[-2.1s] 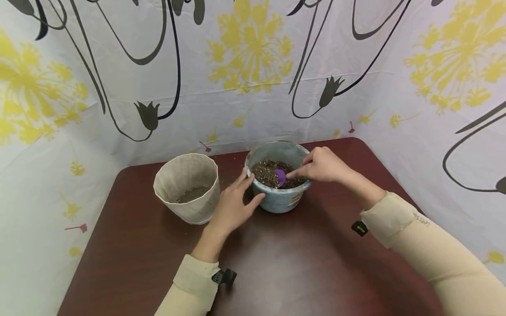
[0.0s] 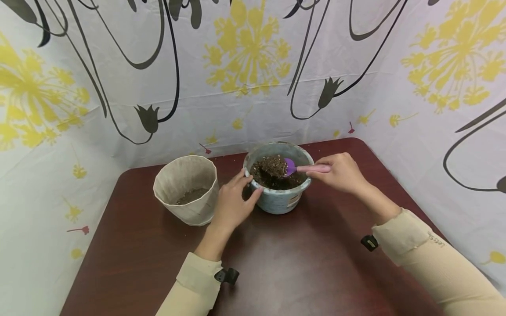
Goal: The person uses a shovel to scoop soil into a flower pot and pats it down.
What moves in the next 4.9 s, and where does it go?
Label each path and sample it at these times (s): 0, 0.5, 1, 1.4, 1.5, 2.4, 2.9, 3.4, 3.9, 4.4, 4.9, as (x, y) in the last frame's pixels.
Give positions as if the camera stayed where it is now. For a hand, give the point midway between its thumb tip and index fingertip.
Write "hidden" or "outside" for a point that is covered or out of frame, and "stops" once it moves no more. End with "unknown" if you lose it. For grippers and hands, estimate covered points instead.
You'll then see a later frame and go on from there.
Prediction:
purple shovel with pink handle: (294, 168) (292, 163) (288, 159) (278, 159) (275, 159) (248, 162) (234, 165) (219, 168) (214, 167) (210, 168) (208, 168)
left hand: (262, 182) (249, 179) (234, 177) (224, 179) (223, 179) (205, 184) (190, 187) (175, 195) stops
right hand: (316, 172) (313, 168) (307, 163) (299, 164) (297, 164) (270, 166) (254, 166) (238, 167) (232, 167) (231, 170) (228, 169)

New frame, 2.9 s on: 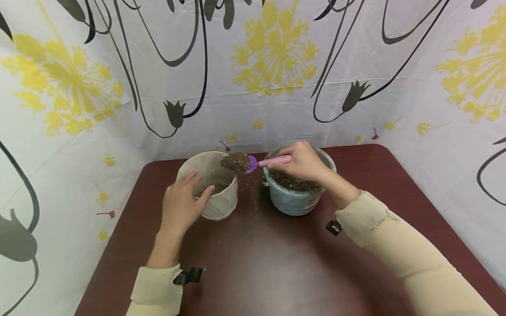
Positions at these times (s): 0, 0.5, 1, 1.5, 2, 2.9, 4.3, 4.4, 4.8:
purple shovel with pink handle: (256, 163) (241, 165) (236, 164) (233, 165) (231, 165) (253, 161) (310, 168) (307, 171) (313, 174)
left hand: (212, 182) (198, 189) (197, 191) (197, 191) (197, 192) (214, 185) (282, 182) stops
right hand: (276, 166) (260, 165) (254, 165) (253, 168) (250, 167) (272, 164) (331, 170) (328, 173) (329, 175)

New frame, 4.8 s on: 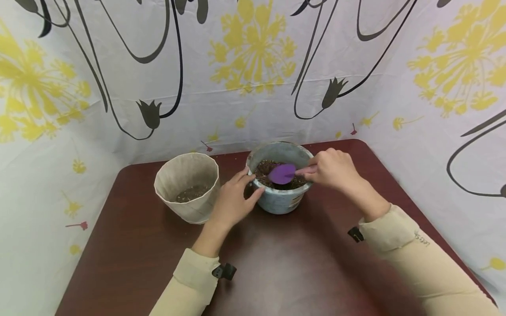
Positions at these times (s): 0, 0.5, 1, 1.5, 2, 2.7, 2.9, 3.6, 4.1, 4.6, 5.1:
purple shovel with pink handle: (295, 172) (287, 164) (302, 156) (300, 156) (299, 169) (290, 177) (289, 177) (290, 174) (296, 169) (301, 167) (300, 163)
right hand: (311, 173) (307, 164) (311, 158) (314, 156) (314, 170) (308, 178) (299, 176) (303, 172) (312, 169) (317, 167) (316, 162)

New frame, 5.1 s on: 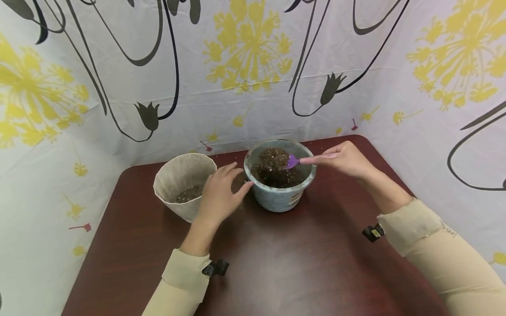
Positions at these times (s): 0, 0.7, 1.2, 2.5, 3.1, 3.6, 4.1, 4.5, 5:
purple shovel with pink handle: (297, 161) (288, 160) (277, 159) (220, 165) (209, 167) (210, 164) (240, 157) (265, 155) (282, 163)
left hand: (251, 177) (230, 178) (216, 181) (175, 193) (174, 196) (176, 194) (197, 186) (223, 178) (252, 182)
right hand: (313, 160) (304, 159) (292, 157) (234, 163) (227, 169) (231, 166) (260, 160) (283, 157) (300, 163)

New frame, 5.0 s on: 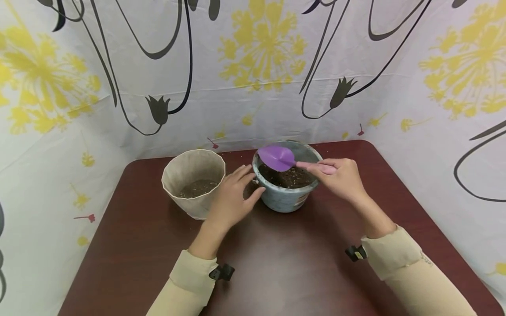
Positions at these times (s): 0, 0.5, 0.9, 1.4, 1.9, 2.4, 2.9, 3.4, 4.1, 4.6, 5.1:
purple shovel with pink handle: (294, 163) (295, 172) (293, 171) (312, 159) (307, 168) (306, 170) (296, 175) (296, 174) (299, 170) (306, 167) (306, 166)
right hand: (312, 165) (315, 175) (312, 174) (331, 161) (320, 168) (318, 169) (311, 177) (308, 174) (315, 168) (324, 168) (323, 164)

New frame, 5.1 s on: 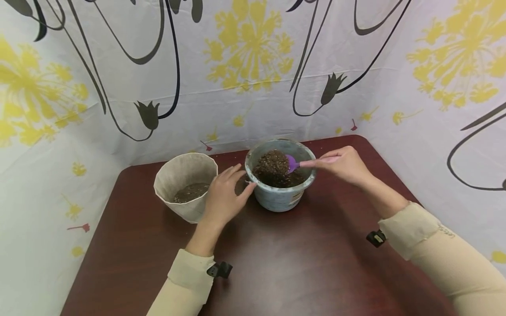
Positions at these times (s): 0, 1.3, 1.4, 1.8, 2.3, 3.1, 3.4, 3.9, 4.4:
purple shovel with pink handle: (297, 164) (267, 156) (263, 155) (243, 157) (220, 159) (219, 156) (235, 151) (267, 149) (286, 155)
left hand: (255, 178) (218, 180) (215, 181) (198, 185) (180, 193) (180, 194) (190, 191) (215, 184) (248, 180)
right hand: (314, 162) (284, 152) (279, 151) (260, 157) (235, 158) (238, 158) (253, 152) (286, 151) (305, 154)

